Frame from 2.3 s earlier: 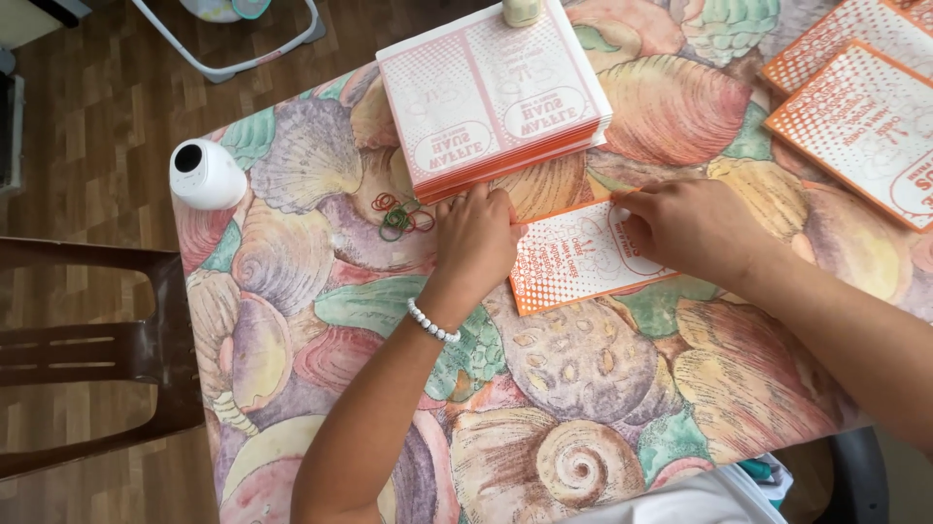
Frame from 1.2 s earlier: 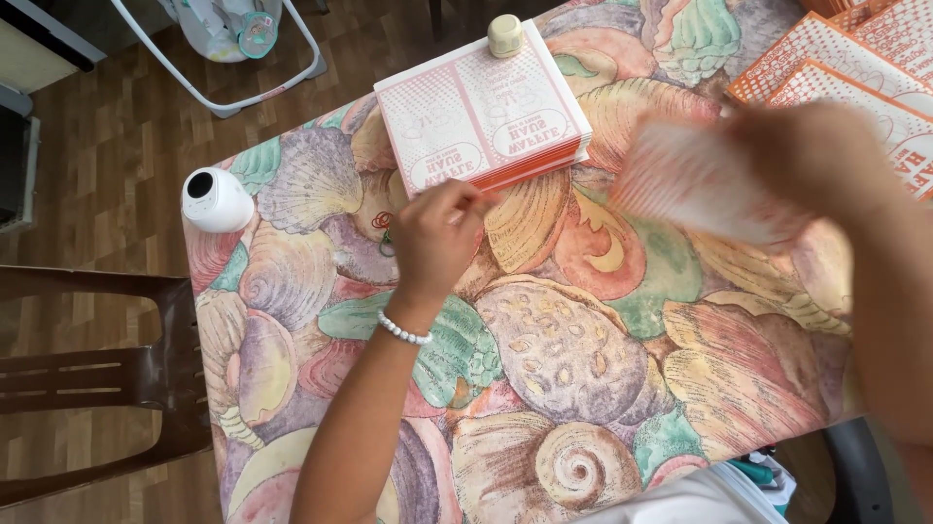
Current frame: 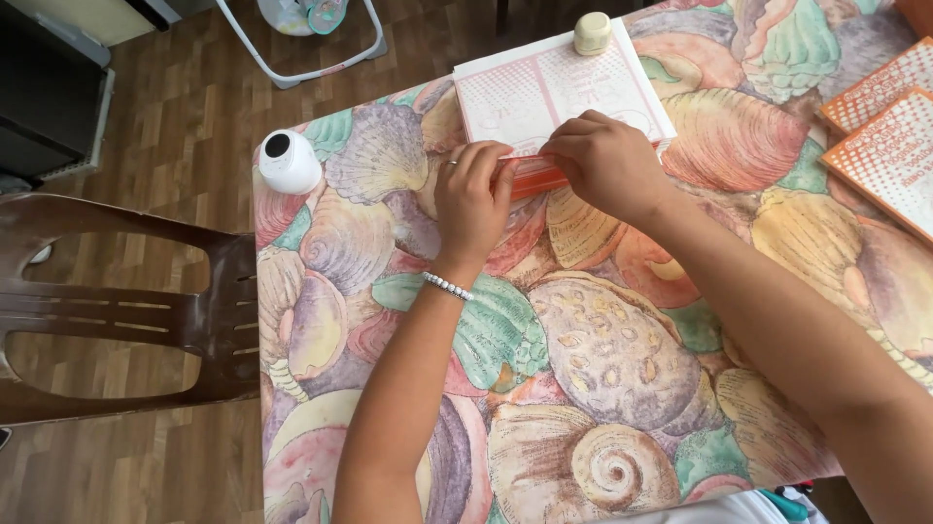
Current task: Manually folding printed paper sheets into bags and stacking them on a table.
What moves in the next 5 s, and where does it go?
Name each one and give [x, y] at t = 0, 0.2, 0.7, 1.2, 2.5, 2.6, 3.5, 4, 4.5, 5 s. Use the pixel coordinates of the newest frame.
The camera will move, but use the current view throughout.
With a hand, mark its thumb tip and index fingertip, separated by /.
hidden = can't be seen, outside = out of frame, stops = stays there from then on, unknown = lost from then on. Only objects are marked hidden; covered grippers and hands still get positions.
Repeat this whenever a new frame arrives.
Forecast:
thin bunch of pink-printed paper sheets: [561, 96] [563, 94] [558, 97] [557, 98] [562, 99] [563, 99] [559, 105] [560, 107] [544, 144] [539, 154]
left hand: [518, 160]/[511, 154] [510, 157]/[489, 139] [520, 160]/[482, 150] [513, 159]/[477, 140] [512, 166]/[487, 157] [513, 166]/[488, 158] [503, 165]/[498, 156] [484, 158]/[464, 147] [452, 148]/[467, 154] [456, 153]/[445, 178]
right hand: [555, 158]/[551, 156] [554, 159]/[556, 150] [551, 162]/[557, 151] [546, 152]/[558, 152] [555, 151]/[547, 145] [541, 166]/[539, 149] [535, 166]/[538, 162] [548, 149]/[539, 104] [526, 217]/[524, 204] [593, 49]/[585, 30]

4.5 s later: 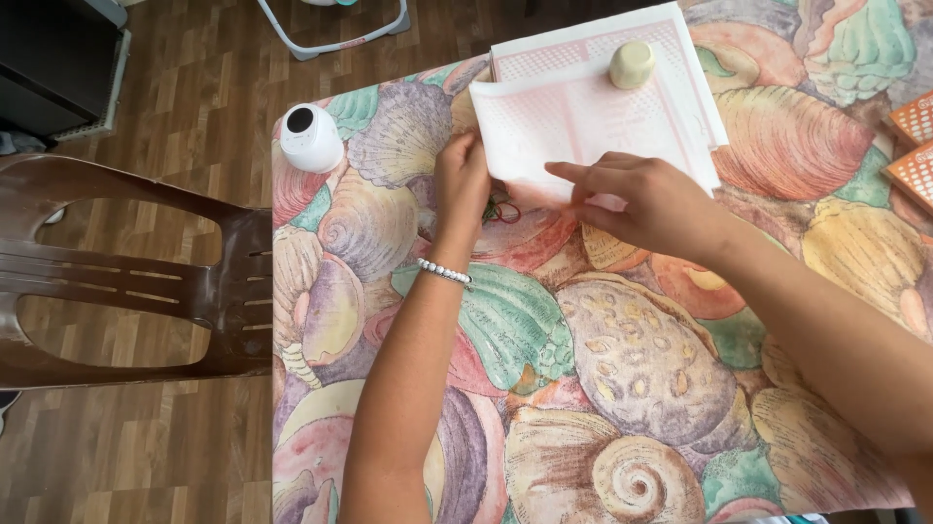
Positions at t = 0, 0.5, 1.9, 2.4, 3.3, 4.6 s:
thin bunch of pink-printed paper sheets: [590, 134] [585, 145] [631, 162] stops
small cream bottle: [631, 64] [652, 28] [656, 21] stops
left hand: [488, 132]/[502, 140] [491, 139]/[477, 164] [518, 180]/[519, 174] [523, 185]/[524, 172] [521, 189]/[524, 176] [524, 190]/[530, 178]
right hand: [568, 212]/[566, 199] [647, 32]/[641, 11] [694, 173]/[707, 157] [691, 175]/[705, 156] [689, 186]/[698, 173] [682, 196]/[685, 187]

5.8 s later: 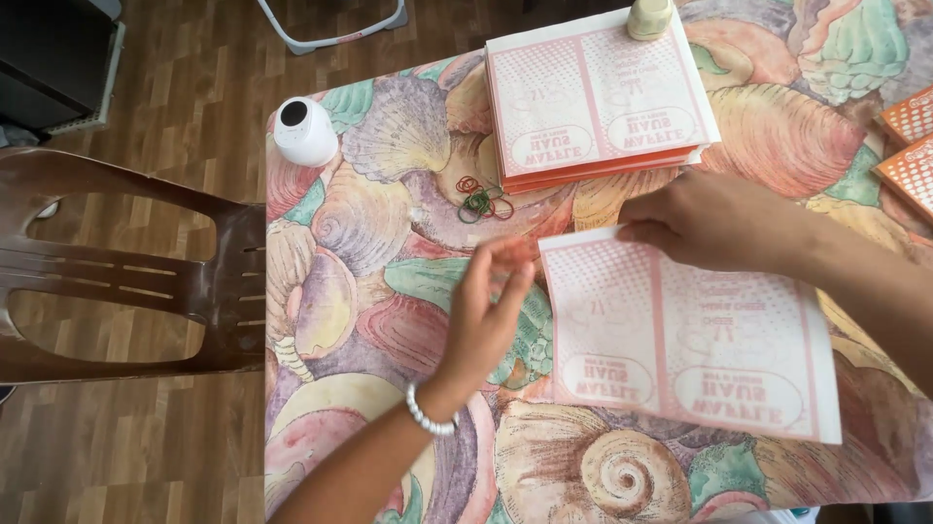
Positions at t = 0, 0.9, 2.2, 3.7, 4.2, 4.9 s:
thin bunch of pink-printed paper sheets: [682, 327] [664, 312] [645, 237] [660, 218] [642, 224] [673, 324]
left hand: [531, 270]/[528, 247] [552, 245]/[566, 234] [518, 212]/[505, 181] [531, 225]/[541, 231] [528, 229]/[534, 247] [541, 257]/[542, 242]
right hand: [625, 230]/[652, 243] [615, 243]/[595, 227] [730, 234]/[745, 200] [728, 245]/outside [625, 176]/[641, 185] [620, 247]/[616, 243]

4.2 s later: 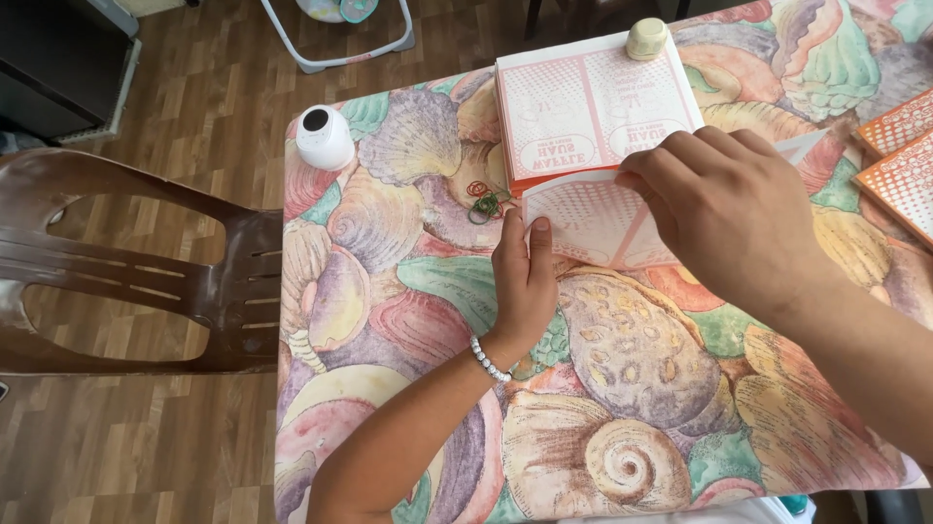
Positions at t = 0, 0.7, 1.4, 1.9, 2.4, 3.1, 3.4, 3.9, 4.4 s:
thin bunch of pink-printed paper sheets: [644, 215] [672, 316] [669, 317] [673, 315] [674, 320] stops
left hand: [540, 221]/[544, 239] [549, 251]/[550, 237] [562, 259]/[567, 255] [552, 261]/[570, 253] [573, 263]/[574, 265] [555, 272]/[554, 299] [558, 272]/[556, 295] [591, 279]/[604, 268] [579, 285]/[599, 256]
right hand: [629, 170]/[643, 179] [622, 245]/[618, 242] [616, 248]/[613, 244] [647, 252]/[617, 249] [646, 266]/[618, 256] [645, 267]/[598, 259] [641, 269]/[595, 259] [637, 264]/[619, 264] [660, 267]/[646, 263]

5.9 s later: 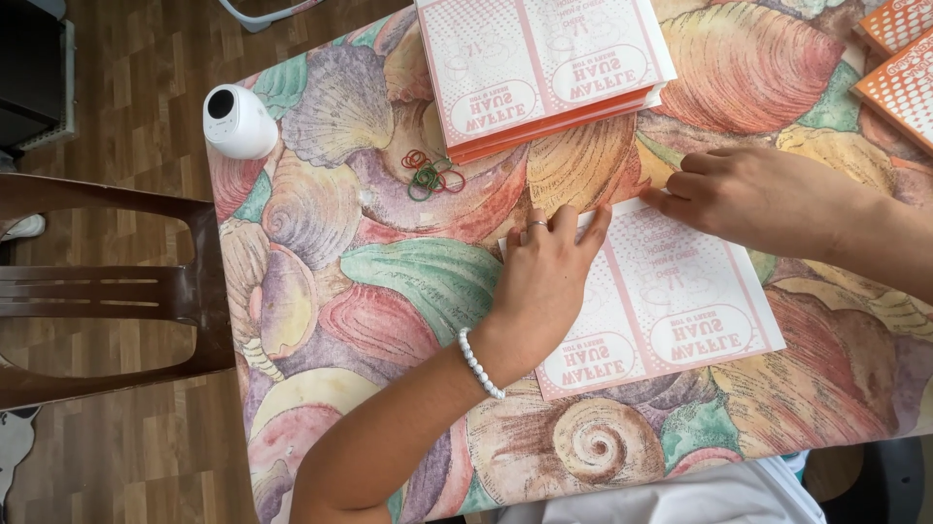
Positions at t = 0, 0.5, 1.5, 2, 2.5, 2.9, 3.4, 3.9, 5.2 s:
thin bunch of pink-printed paper sheets: [641, 291] [642, 290] [639, 291] [637, 290] [639, 285] [641, 291] [743, 194] [665, 168] [598, 312]
left hand: [561, 256]/[600, 207] [590, 243]/[603, 214] [596, 241]/[623, 205] [594, 242]/[608, 206] [592, 250]/[581, 213] [634, 255]/[615, 183] [638, 192]/[646, 155] [571, 195]/[577, 172] [515, 284]/[493, 242]
right hand: [703, 201]/[650, 192] [696, 203]/[664, 197] [746, 194]/[702, 190] [657, 225]/[636, 207] [645, 205]/[627, 213] [693, 190]/[658, 198] [896, 37]/[871, 11] [669, 129]/outside [502, 229]/[501, 220]

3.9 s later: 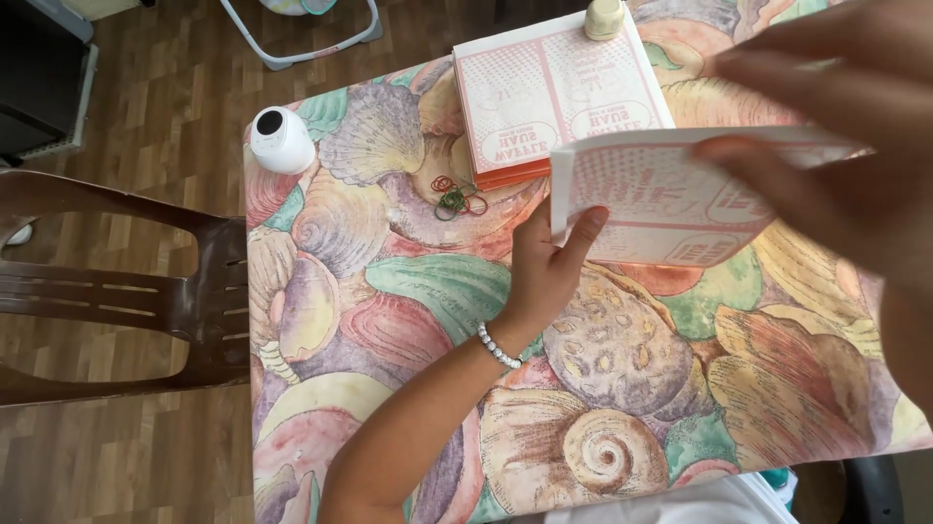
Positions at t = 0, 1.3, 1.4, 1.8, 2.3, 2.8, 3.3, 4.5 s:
thin bunch of pink-printed paper sheets: [678, 196] [611, 327] [612, 328] stops
left hand: [599, 214]/[601, 199] [537, 297]/[517, 260] [537, 298]/[516, 256] [537, 300]/[512, 257] [539, 300]/[518, 263] [537, 299]/[518, 264] [537, 301]/[516, 261] [532, 297]/[545, 249]
right hand: [698, 153]/[720, 60] [524, 250]/[522, 243] [524, 251]/[521, 244] [529, 257]/[525, 252] [559, 262]/[567, 265] [560, 260]/[563, 267] [562, 261]/[564, 268] [645, 258]/[607, 247]

